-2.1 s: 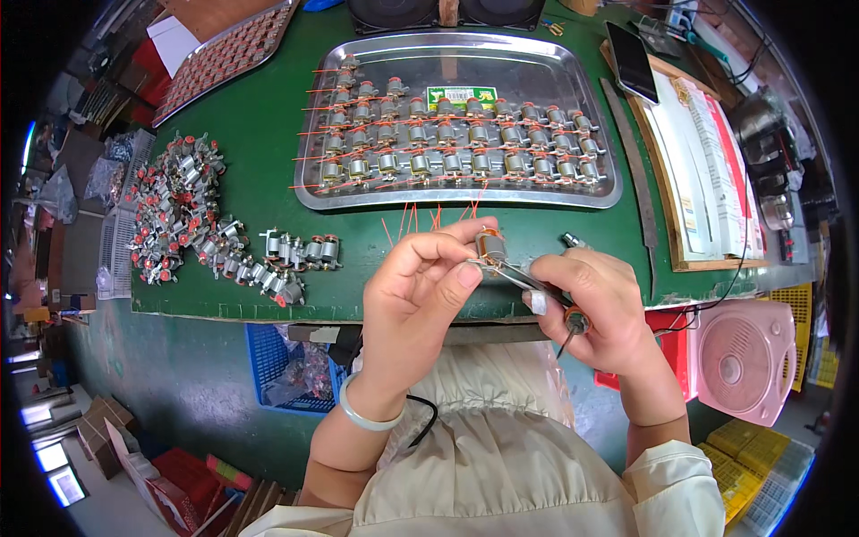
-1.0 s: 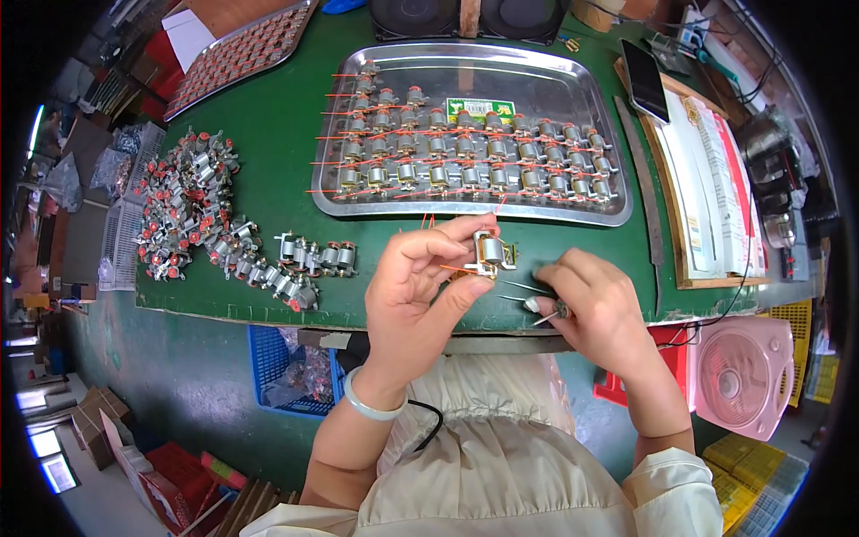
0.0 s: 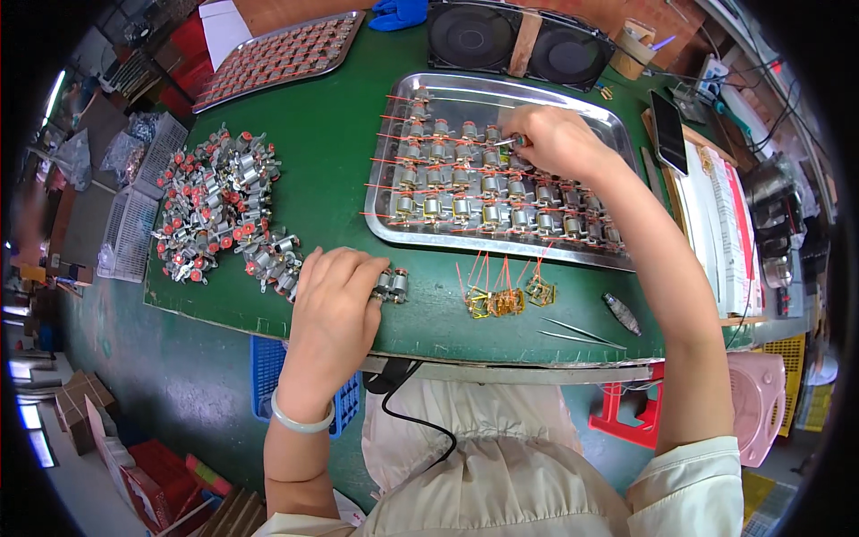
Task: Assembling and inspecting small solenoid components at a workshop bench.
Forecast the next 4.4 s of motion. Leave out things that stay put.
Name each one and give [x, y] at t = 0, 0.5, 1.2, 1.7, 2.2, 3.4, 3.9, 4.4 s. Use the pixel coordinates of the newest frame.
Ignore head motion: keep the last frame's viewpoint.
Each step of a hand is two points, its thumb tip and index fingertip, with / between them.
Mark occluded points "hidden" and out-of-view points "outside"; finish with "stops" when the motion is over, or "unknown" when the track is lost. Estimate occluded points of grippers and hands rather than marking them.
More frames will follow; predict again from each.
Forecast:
orange-handled screwdriver: [518, 140] [419, 276] [467, 259] [481, 291] [584, 297] [598, 316] [631, 304] [604, 309]
silver solenoid with red cap: [399, 285] [396, 279] [394, 271] [428, 277] [453, 266] [514, 300] [528, 308] [520, 304]
brass frame with red pointer: [540, 290] [540, 290] [540, 290] [540, 290] [540, 290] [569, 280] [577, 288] [564, 294]
left hand: [369, 301]/[382, 258] [387, 300]/[385, 263] [401, 284]/[393, 244] [414, 283]/[414, 251] [442, 270]/[433, 242] [509, 305]/[505, 286] stops
right hand: [526, 144]/[510, 131] [412, 301]/[415, 263] [415, 279]/[417, 247] [462, 288]/[458, 264] [561, 299]/[560, 259] [590, 306]/[587, 258] [594, 304]/[598, 241] [597, 296]/[598, 243]

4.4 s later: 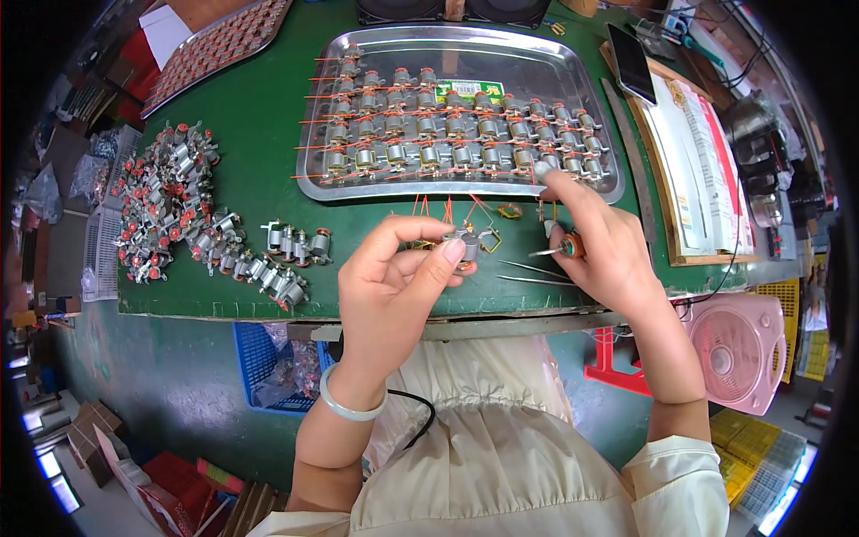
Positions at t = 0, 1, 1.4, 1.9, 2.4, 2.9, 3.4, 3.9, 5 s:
orange-handled screwdriver: [570, 246] [551, 233] [558, 234] [506, 275] [493, 262] [496, 274] [509, 269] [499, 283] [534, 210]
silver solenoid with red cap: [463, 246] [474, 249] [477, 243] [418, 208] [402, 201] [404, 210] [410, 211] [407, 216] [478, 274]
brass frame with red pointer: [520, 231] [484, 248] [482, 240] [424, 211] [409, 204] [410, 212] [416, 212] [413, 219] hidden
left hand: [456, 247]/[450, 229] [459, 240]/[456, 225] [466, 250]/[459, 226] [397, 217]/[398, 176] [386, 220]/[381, 181] [389, 227]/[375, 184] [391, 229]/[373, 185] [394, 235]/[377, 190] [476, 289]/[478, 256]
right hand: [563, 233]/[552, 171] [506, 242]/[496, 192] [503, 245]/[512, 192] [504, 294]/[497, 249] [492, 286]/[486, 240] [515, 256]/[472, 257] [510, 267]/[500, 250] [513, 252]/[488, 287] [525, 214]/[533, 149]

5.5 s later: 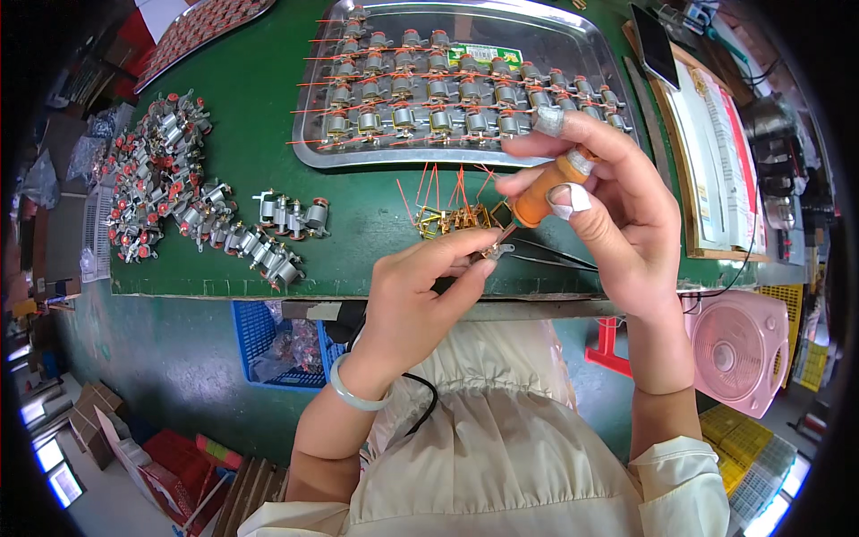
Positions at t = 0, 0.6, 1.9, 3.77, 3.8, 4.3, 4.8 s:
orange-handled screwdriver: [544, 193] [555, 193] [540, 206] [581, 257] [578, 260] [579, 254] [573, 257]
silver solenoid with red cap: [491, 251] [492, 252] [494, 253] [506, 234] [505, 234] [515, 219] [514, 206]
brass frame with red pointer: hidden hidden hidden [497, 235] [497, 236] [509, 219] [508, 206]
left hand: [488, 268]/[490, 232] [489, 267]/[491, 234] [490, 268]/[490, 233] [465, 215]/[486, 206] [466, 217]/[486, 207] [489, 224]/[485, 202] [493, 216]/[485, 197]
right hand: [570, 196]/[555, 110] [543, 191]/[545, 118] [563, 183]/[553, 112] [533, 260]/[520, 235] [531, 263]/[517, 237] [521, 248]/[513, 227] [519, 246]/[519, 213]

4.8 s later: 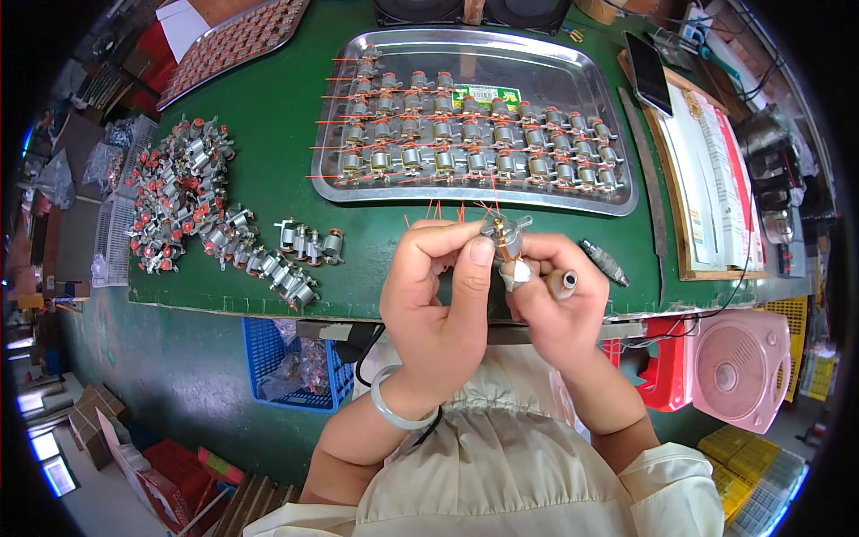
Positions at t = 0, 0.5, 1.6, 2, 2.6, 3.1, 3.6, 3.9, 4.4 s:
orange-handled screwdriver: [560, 283] [570, 283] [575, 273] [573, 292] [590, 308] [591, 309] [556, 281] [500, 110] [502, 82]
metal tweezers: hidden hidden hidden [540, 275] [539, 272] [543, 290] stops
silver solenoid with red cap: [506, 239] [513, 239] [506, 239] [495, 229] [504, 233] [495, 228] [479, 239] [465, 89] [472, 83]
brass frame with red pointer: [501, 239] [508, 239] [500, 240] [491, 231] [499, 232] [489, 227] [475, 238] [462, 91] [471, 86]
left hand: [486, 248]/[479, 232] [494, 245]/[487, 230] [479, 243]/[480, 227] [466, 238]/[471, 224] [501, 263]/[485, 234] [492, 259]/[469, 216] [478, 271]/[452, 229] [373, 359]/[338, 326] outside
right hand: [512, 274]/[511, 245] [518, 273]/[510, 244] [528, 274]/[517, 252] [564, 298]/[568, 275] [556, 298]/[550, 271] [558, 309]/[554, 284] [526, 273]/[524, 233] [495, 119]/[490, 97] [502, 89]/[485, 73]

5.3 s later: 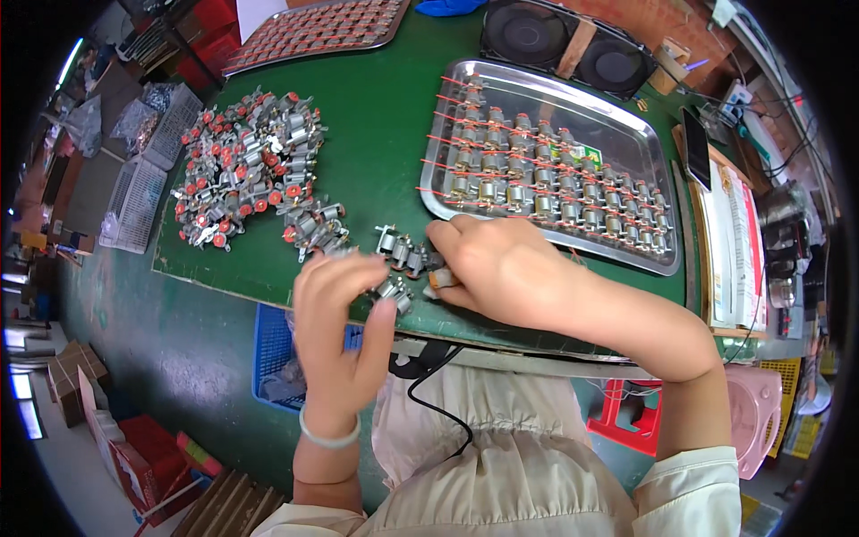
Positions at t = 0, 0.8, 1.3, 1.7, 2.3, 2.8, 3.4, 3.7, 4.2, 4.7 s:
orange-handled screwdriver: [442, 278] [476, 295] [525, 309] [563, 321] [597, 301] [617, 300] [578, 265] [606, 239] [617, 258] [593, 248]
silver solenoid with red cap: [434, 260] [474, 297] [503, 322] [490, 307] [526, 288] [498, 272] [499, 278] [490, 279] stops
row of silver solenoids: [376, 278] [398, 283] [376, 271] stops
left hand: [391, 313]/[377, 283] [391, 272]/[384, 257] [469, 313]/[466, 283] [491, 320]/[490, 276] [506, 295]/[513, 259] [479, 271]/[478, 254] [481, 279]/[477, 257] [472, 281]/[468, 259] [473, 284]/[471, 262] unknown
right hand: [450, 282]/[453, 251] [480, 325]/[484, 276] [515, 337]/[509, 304] [525, 311]/[522, 279] [561, 300]/[565, 276] [608, 297]/[608, 262] [577, 266]/[578, 246] [598, 252]/[599, 237] [608, 265]/[616, 261] [584, 262]/[587, 256]

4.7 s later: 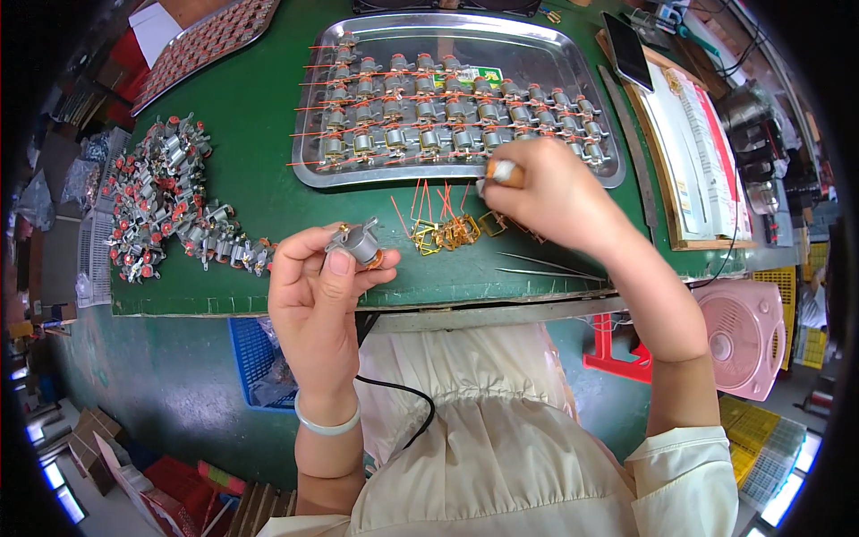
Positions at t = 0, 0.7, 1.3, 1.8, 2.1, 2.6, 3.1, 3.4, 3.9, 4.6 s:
orange-handled screwdriver: [505, 173] [532, 185] [564, 226] [547, 217] [548, 218] [576, 220] [501, 255] [486, 259] [484, 262] [508, 257]
silver solenoid with red cap: [363, 240] [365, 241] [443, 252] [470, 244] [471, 242] [431, 225] [403, 194] [396, 195] [396, 205] [401, 211]
brass frame with red pointer: [493, 224] [493, 224] [501, 223] [480, 242] [476, 242] [429, 219] [408, 197] [400, 198] [401, 207] [406, 213]
right hand: [495, 191]/[502, 184] [510, 201]/[510, 184] [527, 243]/[518, 163] [501, 243]/[487, 189] [502, 239]/[494, 188] [576, 197]/[557, 198] [493, 270]/[499, 223] [501, 252]/[468, 247] [517, 245]/[478, 261] [525, 245]/[515, 236]

